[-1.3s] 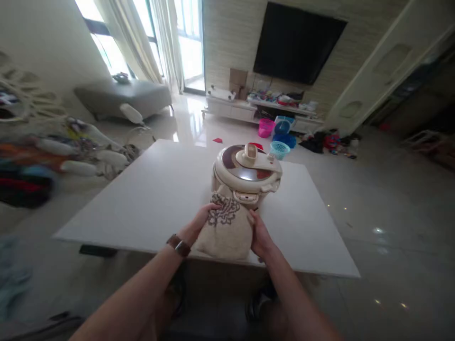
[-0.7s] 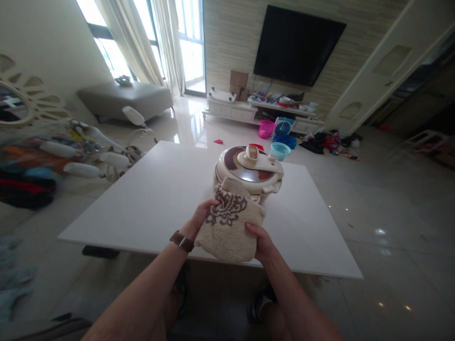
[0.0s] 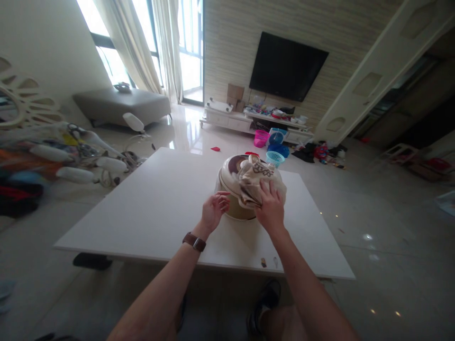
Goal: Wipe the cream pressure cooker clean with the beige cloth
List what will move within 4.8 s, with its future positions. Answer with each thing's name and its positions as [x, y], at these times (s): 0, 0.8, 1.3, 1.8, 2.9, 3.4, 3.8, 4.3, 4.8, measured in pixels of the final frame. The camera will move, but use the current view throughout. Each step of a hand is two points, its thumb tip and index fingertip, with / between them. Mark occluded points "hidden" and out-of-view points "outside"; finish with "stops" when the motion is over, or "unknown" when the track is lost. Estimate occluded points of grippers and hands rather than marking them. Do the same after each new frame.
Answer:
beige patterned cloth: [262, 183] [266, 169] [257, 185] [272, 203] [261, 216] [258, 221] [260, 220] [262, 218] [266, 215]
left hand: [220, 196]/[227, 195] [209, 193]/[214, 192] [209, 193]/[214, 192] [210, 193]/[216, 192] [213, 194]/[218, 194] stops
right hand: [259, 200]/[256, 186] [268, 182]/[268, 169] [261, 203]/[254, 187] [260, 213]/[270, 201] [257, 214]/[258, 213] [259, 218]/[258, 215] unknown

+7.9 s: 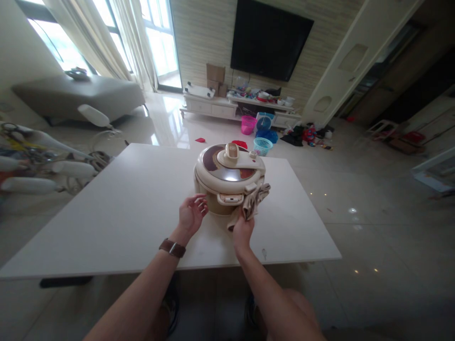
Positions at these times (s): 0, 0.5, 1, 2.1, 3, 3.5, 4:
beige patterned cloth: [251, 204] [256, 200] hidden [255, 210] [243, 215] [262, 202] [258, 177]

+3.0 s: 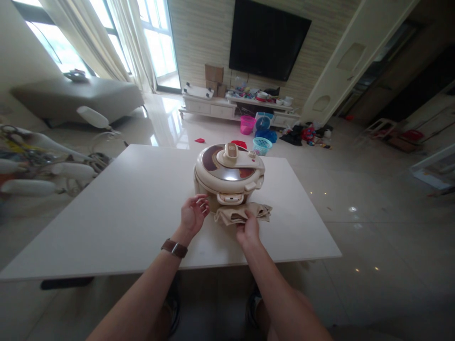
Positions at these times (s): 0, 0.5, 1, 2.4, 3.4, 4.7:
cream pressure cooker: [228, 177] [228, 177] [228, 177] [229, 177] [203, 183] [198, 196]
beige patterned cloth: [243, 214] [262, 201] [258, 176] [263, 199] [257, 203] [257, 203]
left hand: [199, 198]/[205, 197] [197, 198]/[203, 197] [196, 198]/[202, 198] [233, 199]/[234, 204] [175, 204]/[186, 209] [178, 232]/[165, 208]
right hand: [244, 209]/[245, 208] [258, 201]/[260, 198] [255, 196]/[253, 178] [260, 200]/[262, 195] [258, 200]/[259, 199] [258, 200]/[259, 199]

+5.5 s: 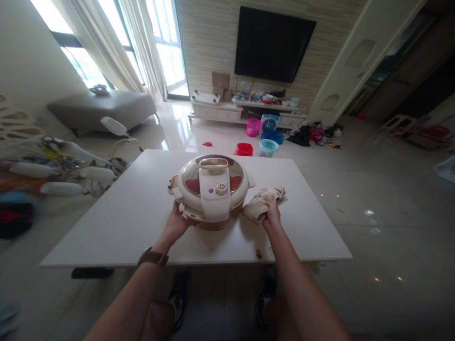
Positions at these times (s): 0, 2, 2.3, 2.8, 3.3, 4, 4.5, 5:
cream pressure cooker: [212, 190] [230, 181] stops
beige patterned cloth: [263, 204] [140, 178] [209, 179] [206, 179] [194, 178] [193, 176] [197, 184] [196, 183]
left hand: [201, 220]/[186, 198] [163, 184]/[154, 177] [217, 201]/[216, 180] [215, 195]/[211, 175] [207, 189]/[206, 175] [205, 184]/[202, 171] [204, 203]/[202, 187] [210, 200]/[202, 184]
right hand: [263, 200]/[264, 199] [244, 201]/[240, 201] [241, 198]/[240, 200] [239, 195]/[240, 200] [226, 206]/[226, 211] [227, 206]/[227, 212] [227, 206]/[227, 212] [227, 202]/[228, 208]

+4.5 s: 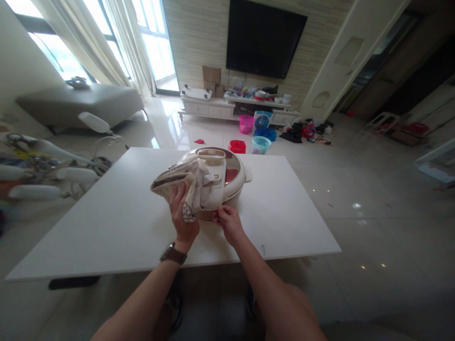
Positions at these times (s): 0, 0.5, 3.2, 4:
beige patterned cloth: [183, 184] [184, 183] [207, 214] [191, 205]
left hand: [192, 204]/[189, 187] [199, 200]/[190, 184] [204, 211]/[205, 203] [175, 202]/[187, 190]
right hand: [217, 206]/[217, 212] [217, 203]/[218, 208] [244, 197]/[239, 200] [244, 197]/[240, 201]

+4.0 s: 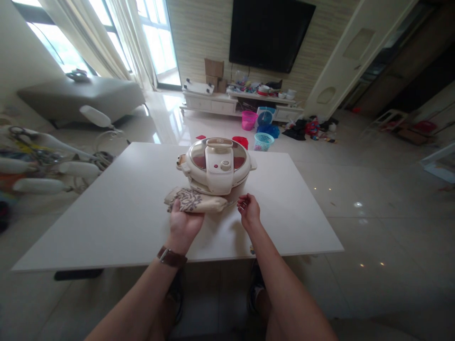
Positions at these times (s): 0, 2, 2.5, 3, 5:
beige patterned cloth: [193, 201] [175, 189] [191, 176] [182, 173] [181, 201]
left hand: [177, 198]/[189, 186] [173, 190]/[172, 182] [212, 193]/[202, 173] [199, 186]/[191, 169] [173, 185]/[188, 188]
right hand: [247, 194]/[243, 198] [231, 195]/[229, 195] [230, 196]/[228, 196] [227, 201]/[222, 201] [233, 202]/[225, 204]

